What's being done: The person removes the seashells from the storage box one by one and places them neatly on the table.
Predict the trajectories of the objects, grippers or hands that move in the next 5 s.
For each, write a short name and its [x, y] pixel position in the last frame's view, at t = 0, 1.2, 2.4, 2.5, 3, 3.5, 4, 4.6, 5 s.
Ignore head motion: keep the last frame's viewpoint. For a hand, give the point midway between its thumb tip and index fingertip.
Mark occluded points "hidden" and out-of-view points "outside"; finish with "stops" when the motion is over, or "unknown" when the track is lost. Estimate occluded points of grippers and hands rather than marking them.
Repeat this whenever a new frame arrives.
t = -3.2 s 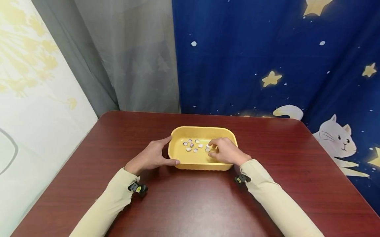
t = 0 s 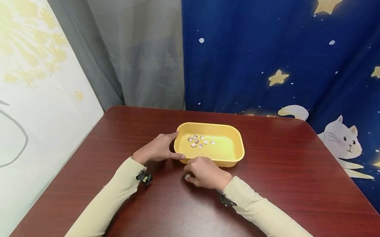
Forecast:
right hand: [182, 178] [181, 176] [201, 147] [201, 147] [198, 146] [196, 147] stops

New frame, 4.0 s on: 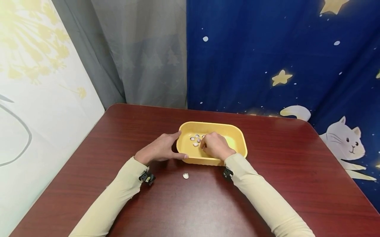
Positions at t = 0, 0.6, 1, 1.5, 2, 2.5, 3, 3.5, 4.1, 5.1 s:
small white-purple seashell: [204, 147] [204, 147] [204, 149] [201, 160] [195, 173] [195, 179] stops
right hand: [200, 148] [201, 148] [200, 149] [196, 160] [191, 173] [190, 178] [189, 176] [190, 176] [193, 172] [207, 147]

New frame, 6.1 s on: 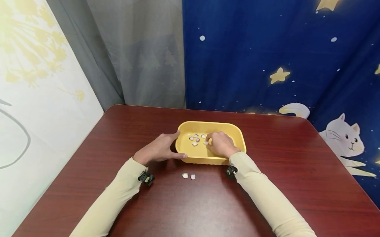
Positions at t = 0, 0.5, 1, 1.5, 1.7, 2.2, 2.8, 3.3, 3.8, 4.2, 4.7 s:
larger white seashell: [206, 143] [204, 144] [205, 145] [206, 144] [208, 145] [208, 149] [207, 154] [205, 164] [203, 174] [202, 176] [201, 177]
right hand: [203, 144] [201, 145] [201, 146] [203, 146] [204, 146] [206, 149] [205, 155] [201, 166] [199, 175] [200, 178] [198, 178]

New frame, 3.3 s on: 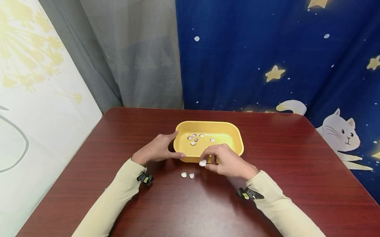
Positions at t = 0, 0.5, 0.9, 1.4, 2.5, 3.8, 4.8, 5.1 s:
larger white seashell: [202, 163] [201, 172] [201, 175] stops
right hand: [199, 165] [198, 173] [199, 176] [197, 177] [197, 173] [205, 144] [209, 141] [211, 144]

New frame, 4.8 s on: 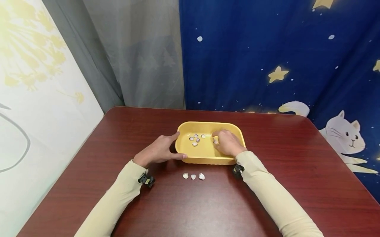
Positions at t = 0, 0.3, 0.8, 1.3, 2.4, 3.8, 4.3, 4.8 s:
small round white seashell: [216, 142] [216, 145] [217, 145] [216, 144] [210, 162] [211, 175] stops
right hand: [210, 142] [212, 144] [213, 146] [212, 145] [205, 163] [209, 177] [205, 174] [196, 147]

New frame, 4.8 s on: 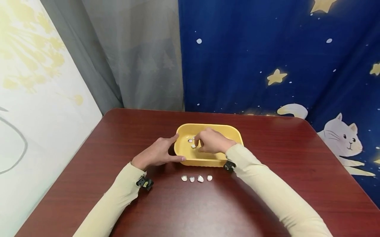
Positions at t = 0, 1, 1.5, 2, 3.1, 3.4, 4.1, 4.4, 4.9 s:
white dark-edged seashell: [194, 146] [194, 146] [195, 146] [196, 145] [205, 154] [209, 160] [219, 172] [218, 175] [218, 178]
right hand: [195, 149] [190, 147] [191, 147] [192, 146] [202, 155] [206, 161] [216, 175] [216, 177] [217, 181]

